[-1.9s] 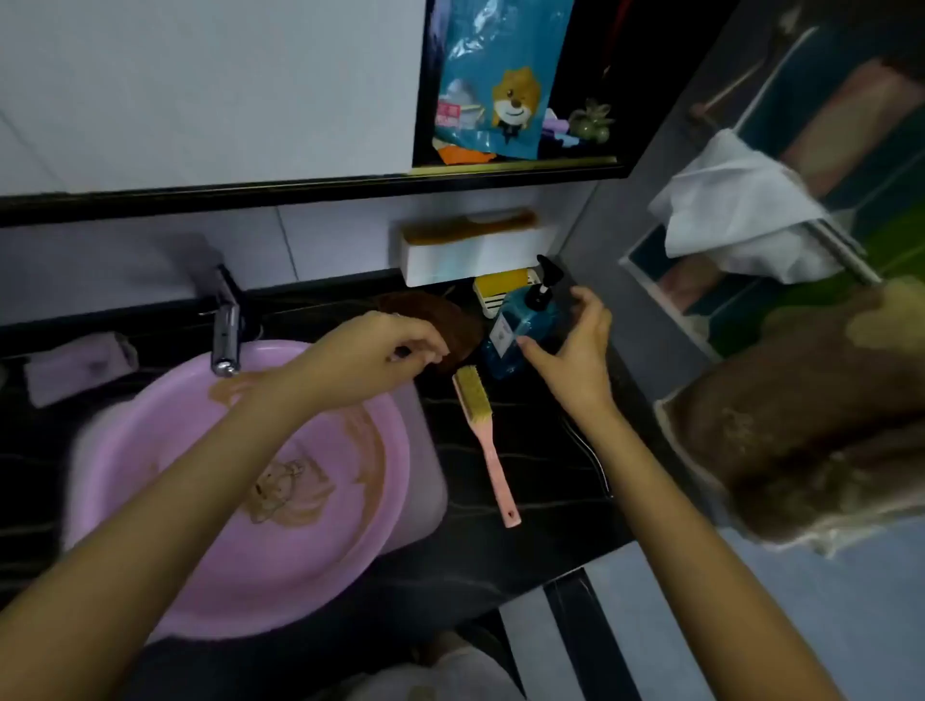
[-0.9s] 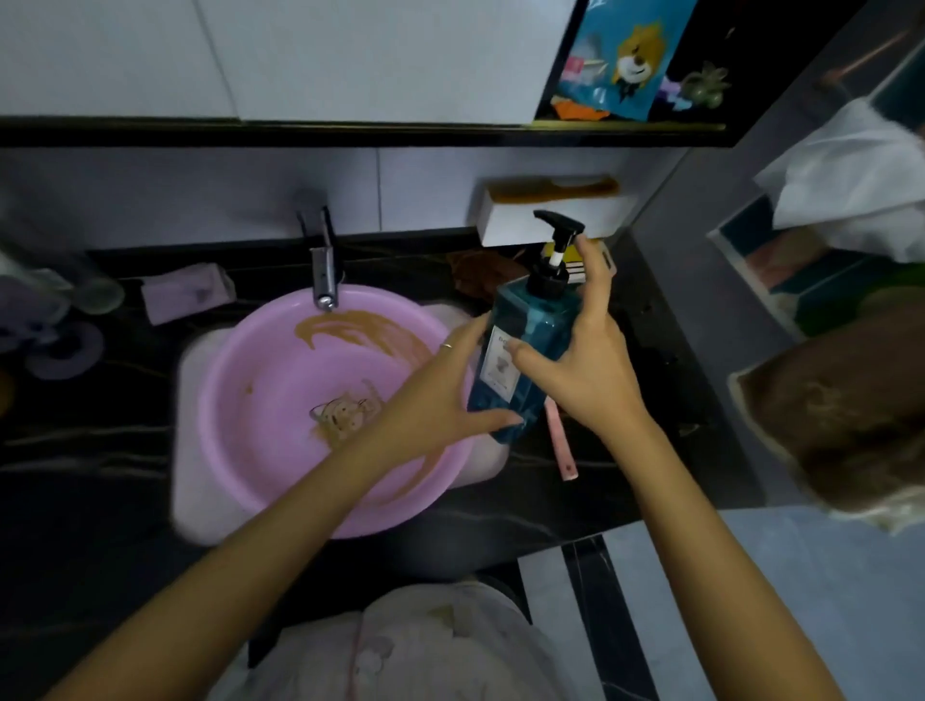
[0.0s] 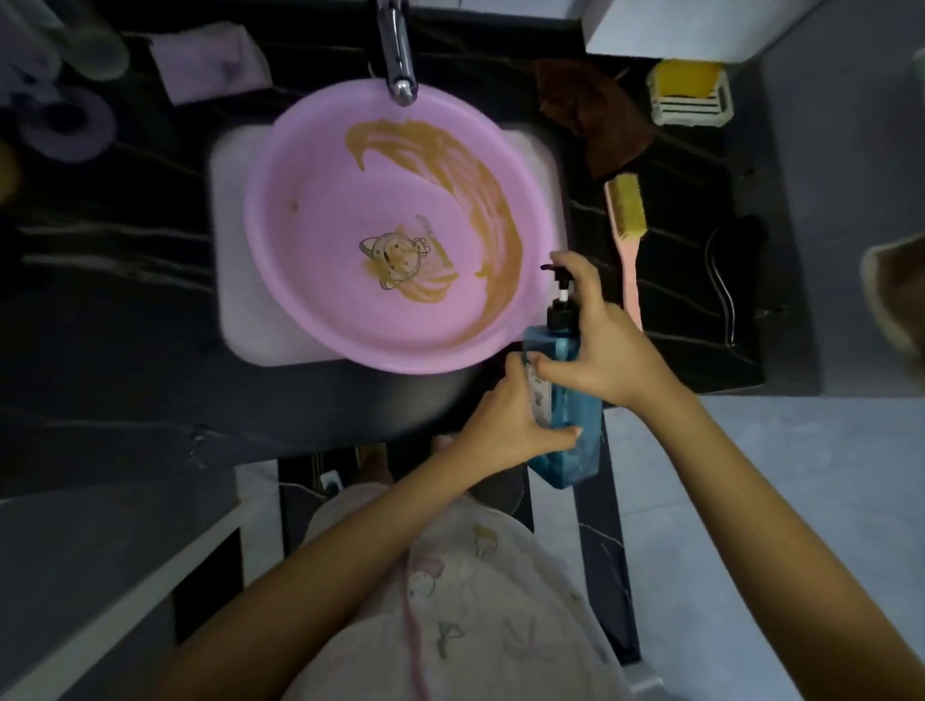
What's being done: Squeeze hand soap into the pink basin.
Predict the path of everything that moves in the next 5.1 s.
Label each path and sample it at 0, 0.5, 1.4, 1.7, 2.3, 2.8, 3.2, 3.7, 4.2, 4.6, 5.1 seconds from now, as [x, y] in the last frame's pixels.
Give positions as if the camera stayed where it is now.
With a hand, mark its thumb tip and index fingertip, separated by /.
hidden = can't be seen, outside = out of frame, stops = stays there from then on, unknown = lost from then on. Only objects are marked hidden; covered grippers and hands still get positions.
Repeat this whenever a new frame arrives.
blue soap pump bottle: [561, 400] [560, 409] [559, 415] [573, 406] [644, 389] [673, 350] [662, 337] [657, 331] [742, 199] [727, 167] [732, 164]
pink plastic basin: [400, 225] [400, 225] [400, 225] [404, 229] [437, 200] [468, 181] [454, 212] [441, 215] [443, 221] [447, 214] [450, 188]
left hand: [581, 431]/[544, 365] [578, 427]/[533, 376] [574, 430]/[551, 386] [425, 393]/[433, 337] [403, 268]/[382, 275] [325, 154]/[362, 174] [321, 215]/[356, 216] [305, 233]/[334, 230] [302, 237]/[325, 231] [323, 233]/[350, 231] [474, 257]/[425, 208]
right hand: [537, 355]/[551, 252] [520, 350]/[525, 277] [524, 350]/[531, 282] [570, 339]/[598, 257] [663, 322]/[748, 201] [764, 268]/[830, 126] [684, 230]/[709, 110] [671, 229]/[693, 121] [818, 144]/outside [742, 145]/[893, 54] [736, 179]/[832, 133]

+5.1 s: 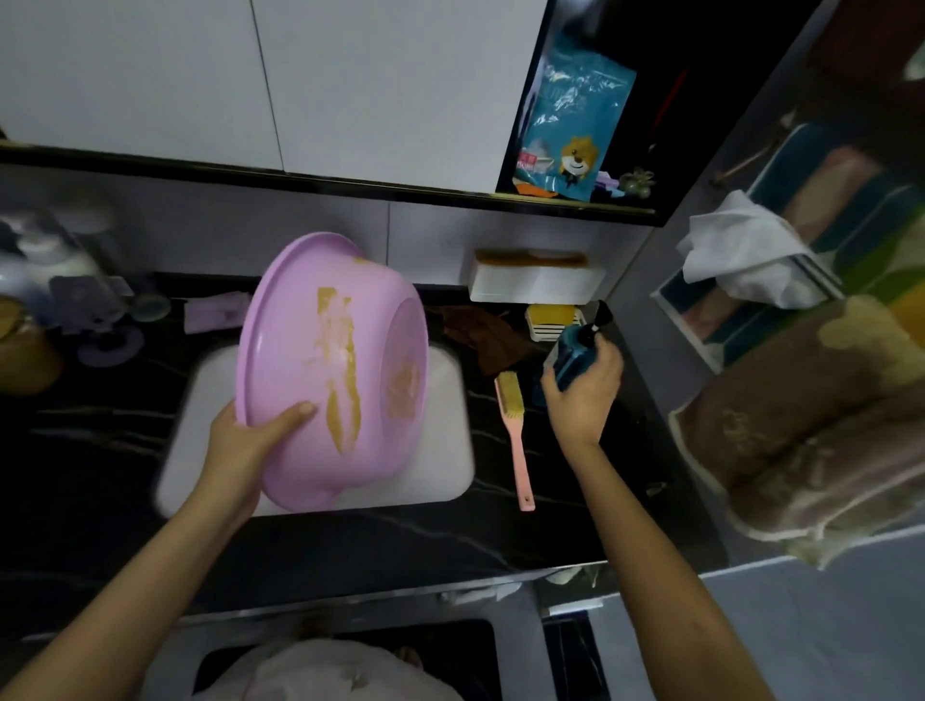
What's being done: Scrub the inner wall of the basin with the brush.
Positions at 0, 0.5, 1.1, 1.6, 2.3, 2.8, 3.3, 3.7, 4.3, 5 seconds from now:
pink plastic basin: [332, 371] [385, 383] [337, 413] [287, 406] [288, 416] [306, 414] [317, 410] stops
pink scrub brush with yellow bristles: [516, 437] [515, 446] [527, 426] [423, 414] [385, 431] [297, 268] [303, 241] [303, 257] [378, 369] [294, 419]
left hand: [316, 404]/[292, 376] [363, 436]/[341, 408] [309, 520]/[314, 488] [218, 503]/[246, 481] [205, 439]/[149, 401] [209, 424]/[185, 383] [214, 416]/[188, 375] [219, 414]/[191, 374] [218, 398]/[190, 334] [214, 405]/[189, 341]
right hand: [548, 367]/[596, 337] [511, 475]/[529, 449] [504, 440]/[510, 453] [409, 438]/[413, 442] [390, 457]/[388, 468] [317, 280]/[318, 235] [318, 252]/[326, 252] [312, 265]/[312, 243] [384, 382]/[368, 356] [292, 429]/[294, 416]

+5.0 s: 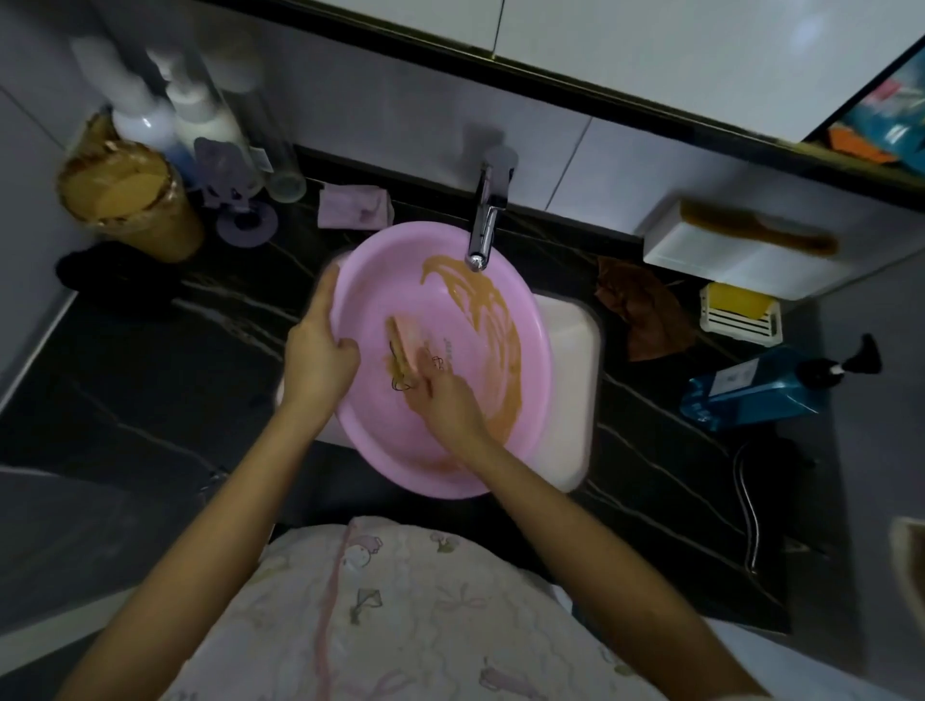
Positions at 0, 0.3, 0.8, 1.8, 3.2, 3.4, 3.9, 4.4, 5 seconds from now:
pink plastic basin: [441, 358] [440, 358] [437, 358] [420, 353] stops
pink scrub brush with yellow bristles: [421, 373] [414, 392] [459, 389] [429, 376] [422, 388] [469, 365] [429, 382] [485, 409] [497, 371]
left hand: [344, 340]/[329, 260] [344, 340]/[328, 260] [341, 342]/[324, 262] [325, 351]/[302, 270] [327, 355]/[301, 280] [326, 355]/[300, 281] [328, 353]/[305, 280] [325, 357]/[305, 284] [323, 361]/[298, 285]
right hand: [414, 379]/[416, 358] [415, 400]/[412, 388] [461, 395]/[459, 401] [422, 389]/[420, 384] [417, 396]/[403, 384] [462, 365]/[463, 359] [426, 391]/[435, 403] [479, 399]/[481, 406] [495, 373]/[497, 377]

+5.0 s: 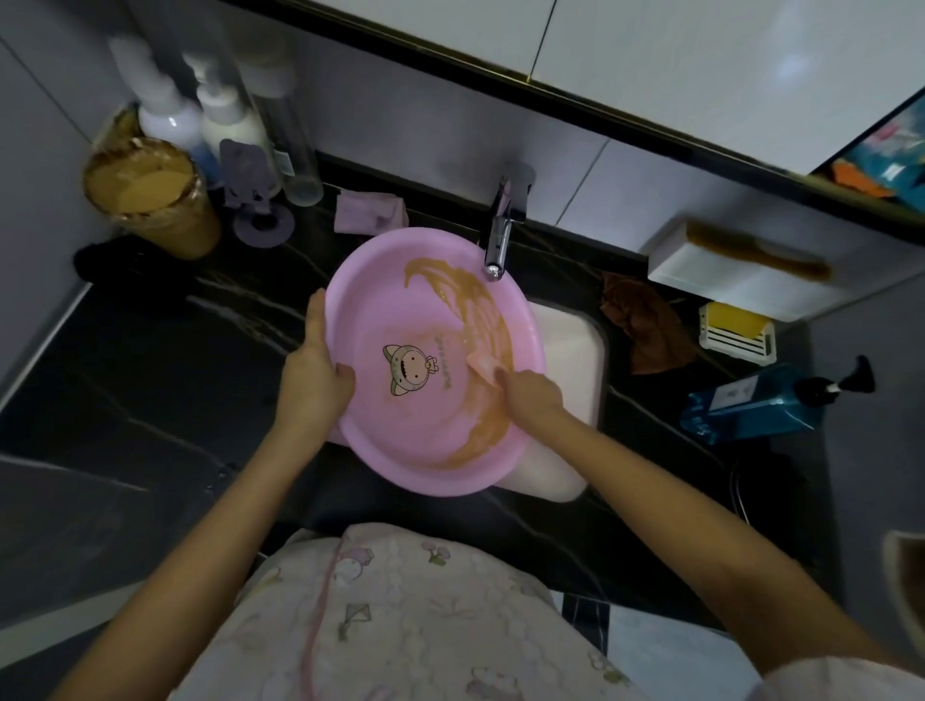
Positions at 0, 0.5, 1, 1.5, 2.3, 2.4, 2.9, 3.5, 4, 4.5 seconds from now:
pink plastic basin: [434, 361] [444, 363] [451, 364] stops
pink scrub brush with yellow bristles: [506, 379] [532, 431] [527, 414] [518, 427] [542, 377] [527, 395] [527, 414] [500, 462] [531, 383] [527, 446]
left hand: [342, 362]/[322, 287] [345, 358]/[325, 276] [358, 359]/[341, 277] [355, 358]/[338, 276] [360, 355]/[342, 275] [356, 356]/[335, 277] [361, 358]/[345, 276] stops
right hand: [504, 381]/[506, 384] [548, 435]/[529, 440] [529, 416]/[525, 414] [517, 429]/[519, 433] [539, 387]/[534, 372] [518, 405]/[521, 403] [524, 413]/[518, 405] [505, 463]/[472, 452] [531, 388]/[527, 368] [549, 450]/[548, 454]

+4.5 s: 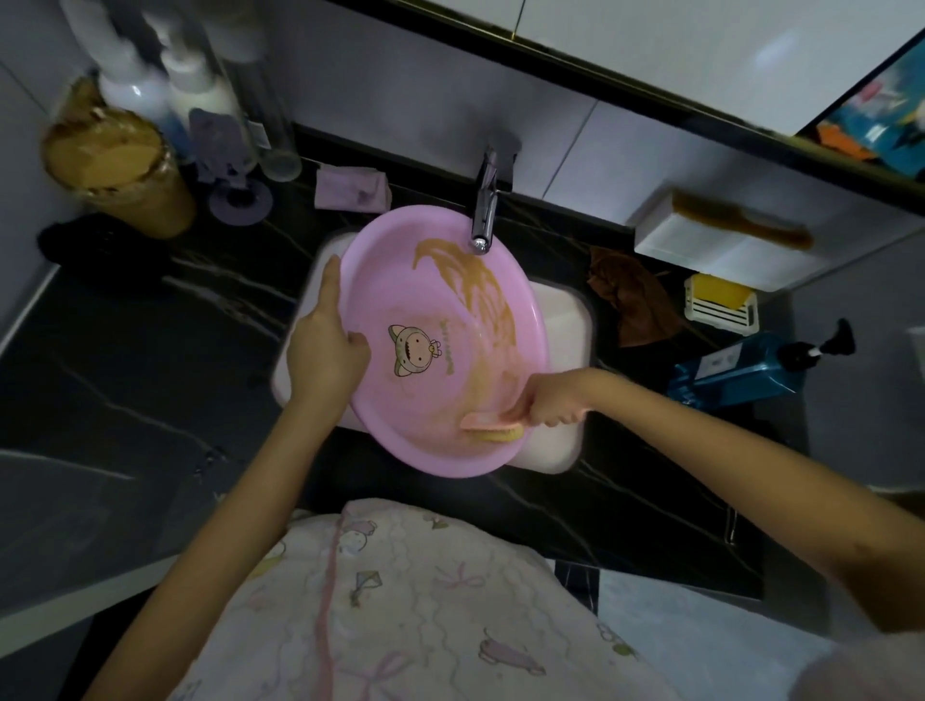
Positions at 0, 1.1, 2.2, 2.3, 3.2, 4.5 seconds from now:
pink scrub brush with yellow bristles: [517, 419] [524, 405] [526, 363] [535, 333] [528, 391] [511, 295]
left hand: [348, 335]/[328, 249] [351, 332]/[331, 248] [341, 335]/[314, 249] [341, 335]/[315, 251] [345, 335]/[320, 250] [334, 314]/[313, 231]
right hand: [539, 422]/[539, 426] [528, 408]/[517, 410] [537, 355]/[534, 354] [543, 341]/[534, 336] [524, 389]/[525, 386] [508, 296]/[500, 281]

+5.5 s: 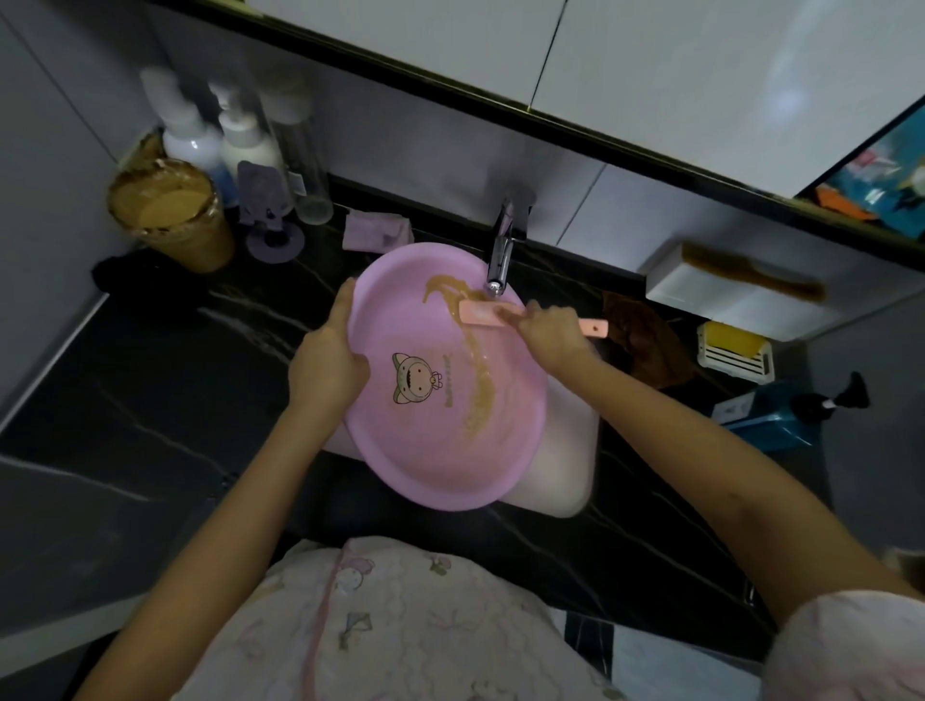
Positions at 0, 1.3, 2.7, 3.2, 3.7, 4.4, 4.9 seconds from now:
pink plastic basin: [445, 376] [443, 377] [422, 373] [424, 374] [425, 374] [427, 374] [433, 373]
pink scrub brush with yellow bristles: [523, 319] [454, 407] [487, 313] [509, 390] [499, 352] [505, 398] [515, 382]
left hand: [356, 348]/[346, 270] [352, 351]/[344, 276] [332, 334]/[329, 256] [340, 326]/[342, 252] [343, 326]/[346, 255] [346, 327]/[348, 257] [351, 332]/[353, 258]
right hand: [527, 327]/[508, 300] [463, 420]/[443, 384] [489, 323]/[464, 300] [499, 381]/[501, 375] [498, 365]/[483, 340] [500, 398]/[495, 376] [520, 389]/[507, 368]

